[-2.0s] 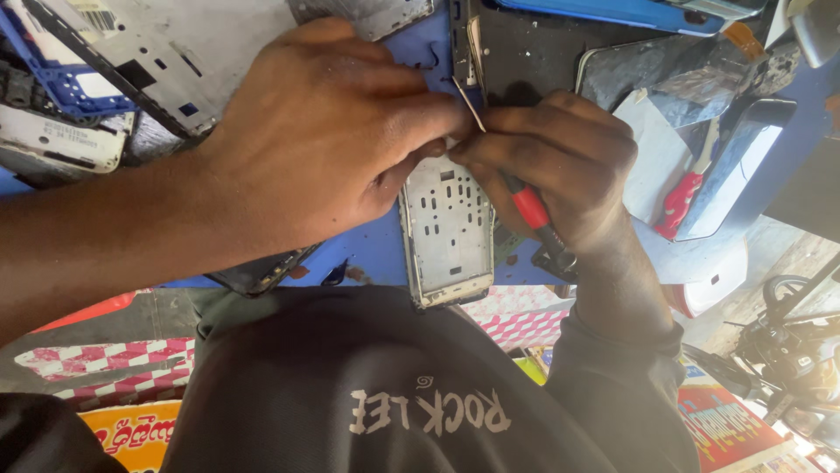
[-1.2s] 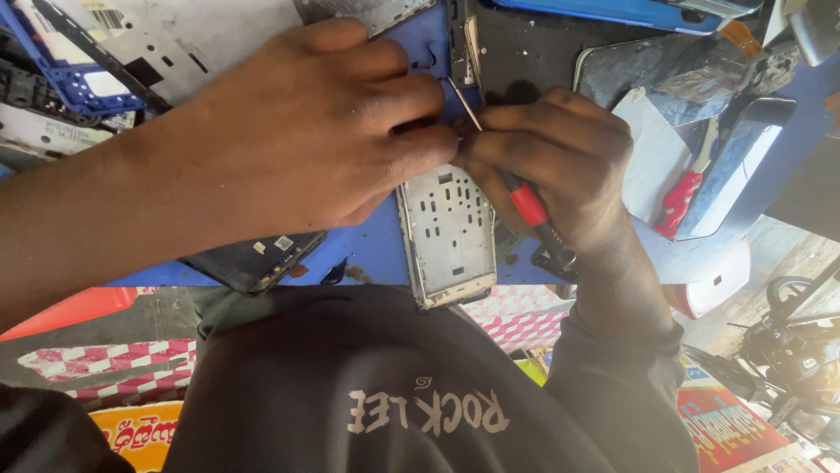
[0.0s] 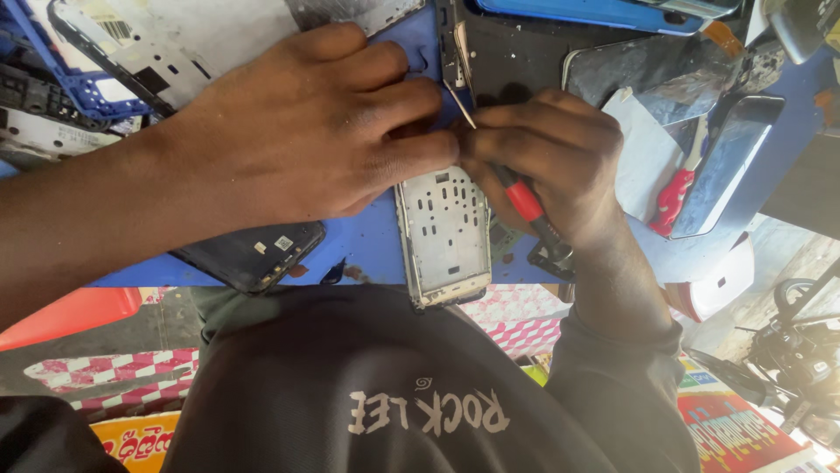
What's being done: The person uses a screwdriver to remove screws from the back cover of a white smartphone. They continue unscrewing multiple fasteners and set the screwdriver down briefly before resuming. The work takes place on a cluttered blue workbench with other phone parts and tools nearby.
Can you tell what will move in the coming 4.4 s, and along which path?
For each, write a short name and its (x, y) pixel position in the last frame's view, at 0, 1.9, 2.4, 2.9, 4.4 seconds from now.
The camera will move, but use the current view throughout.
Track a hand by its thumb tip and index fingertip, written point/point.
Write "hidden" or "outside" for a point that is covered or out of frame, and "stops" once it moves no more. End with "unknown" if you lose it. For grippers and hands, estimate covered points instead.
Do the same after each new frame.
red and black screwdriver: (517, 193) hidden hidden hidden (610, 251)
left hand: (405, 164)/(418, 148) (350, 147)/(369, 144) (366, 123)/(371, 118) (368, 117)/(372, 105) (405, 174)/(441, 110)

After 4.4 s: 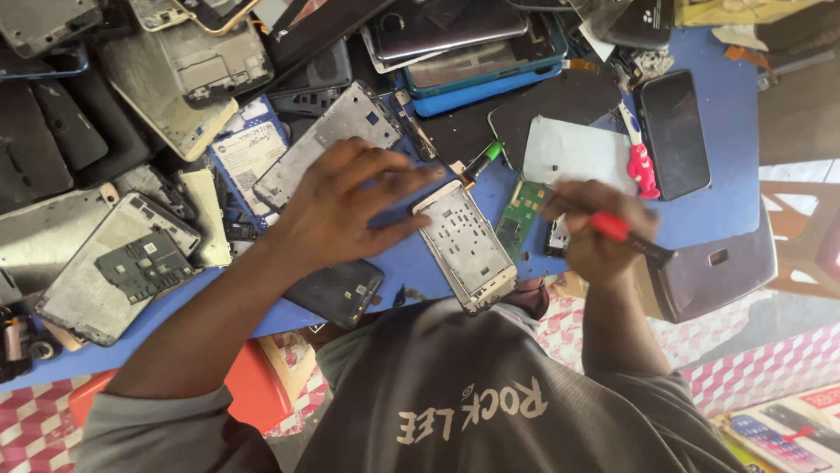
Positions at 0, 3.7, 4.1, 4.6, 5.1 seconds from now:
red and black screwdriver: (605, 223) hidden (487, 104) (487, 162) (541, 198)
left hand: (429, 223)/(433, 176) (422, 66)/(433, 38) (434, 106)/(432, 82) (435, 165)/(429, 138) (449, 280)/(465, 181)
right hand: (552, 208)/(558, 192) (395, 79)/outside (598, 93)/outside (450, 179)/(434, 121) (507, 213)/(495, 201)

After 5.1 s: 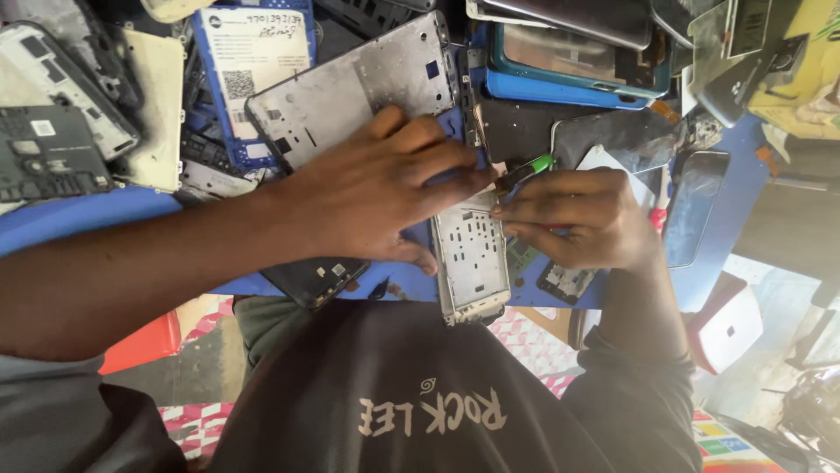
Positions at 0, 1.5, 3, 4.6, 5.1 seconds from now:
red and black screwdriver: (551, 226) (515, 239) (518, 229) hidden hidden
white smartphone with perforated metal plate: (470, 255) (469, 252) (473, 253) (446, 249) (446, 249)
right hand: (507, 225)/(505, 211) (499, 260)/(476, 239) (504, 240)/(476, 230) (389, 195)/(406, 175) (391, 192)/(403, 168)

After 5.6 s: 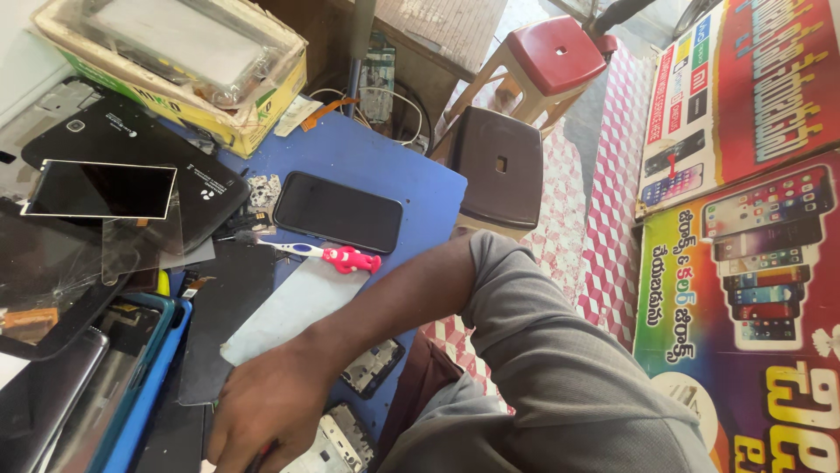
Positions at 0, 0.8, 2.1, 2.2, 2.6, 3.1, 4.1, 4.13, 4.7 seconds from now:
red and black screwdriver: hidden (301, 400) (309, 396) (309, 394) (310, 391) (314, 395) (296, 402) (295, 401) (327, 400)
white smartphone with perforated metal plate: (328, 448) (331, 445) (342, 427) (342, 427) (342, 423) (343, 422) (339, 430) stops
right hand: outside/(244, 465) (311, 450)/(282, 454) (308, 434)/(283, 445) (309, 431)/(284, 443) (310, 427)/(288, 441) (313, 432)/(289, 446) (302, 437)/(272, 435) (301, 438)/(271, 435) (329, 433)/(297, 434)

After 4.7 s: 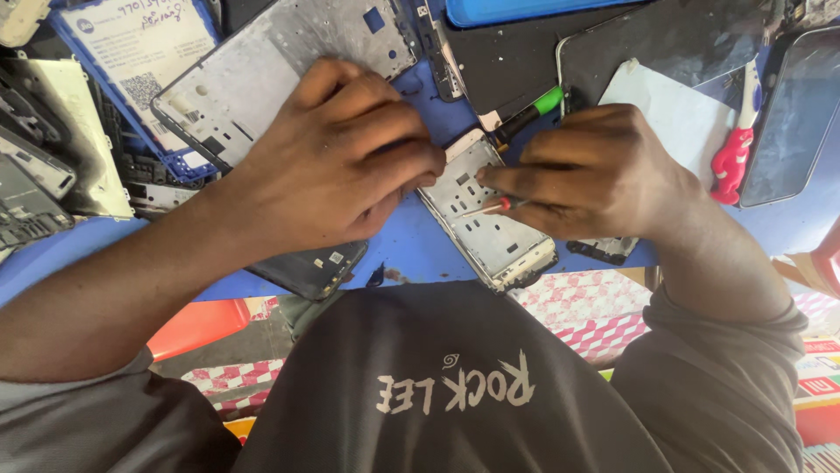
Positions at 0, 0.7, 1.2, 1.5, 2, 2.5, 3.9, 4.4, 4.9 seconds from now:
red and black screwdriver: (535, 197) (529, 192) (528, 192) (527, 192) (525, 190) (525, 193) (520, 208) stops
left hand: (413, 180)/(424, 167) (429, 163)/(416, 144) (411, 179)/(418, 161) (417, 178)/(421, 152) (416, 165)/(409, 141) (410, 178)/(401, 158) (424, 241)/(460, 137) stops
right hand: (492, 209)/(489, 180) (501, 202)/(488, 176) (497, 203)/(486, 176) (495, 202)/(489, 179) (492, 203)/(492, 178) (490, 206)/(488, 178) (495, 209)/(462, 199) (500, 216)/(468, 202) (501, 224)/(471, 211)

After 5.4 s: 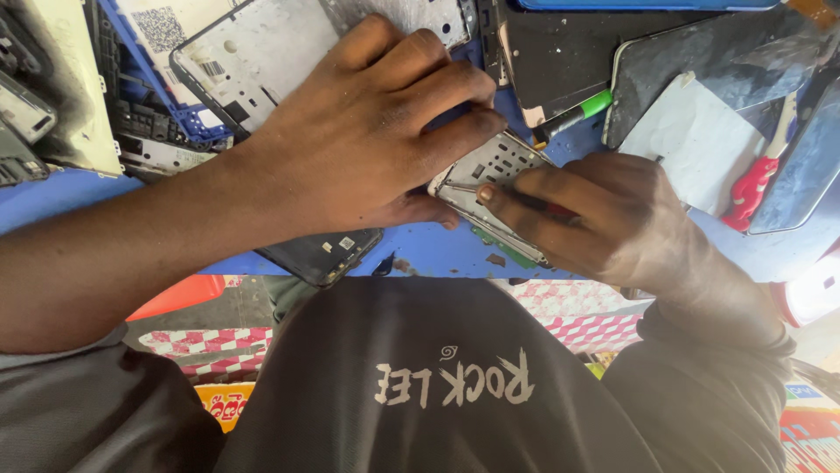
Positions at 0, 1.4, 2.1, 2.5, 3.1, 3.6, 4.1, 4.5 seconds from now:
left hand: (438, 226)/(493, 121) (438, 225)/(496, 125) (439, 221)/(497, 130) (438, 220)/(495, 126) (441, 218)/(493, 127) (432, 199)/(508, 127) (443, 210)/(510, 129) (436, 208)/(506, 126)
right hand: (521, 224)/(490, 197) (512, 228)/(487, 208) (516, 222)/(486, 204) (518, 227)/(490, 209) (521, 233)/(494, 214) (519, 224)/(496, 207) (533, 245)/(497, 215) (548, 248)/(510, 221)

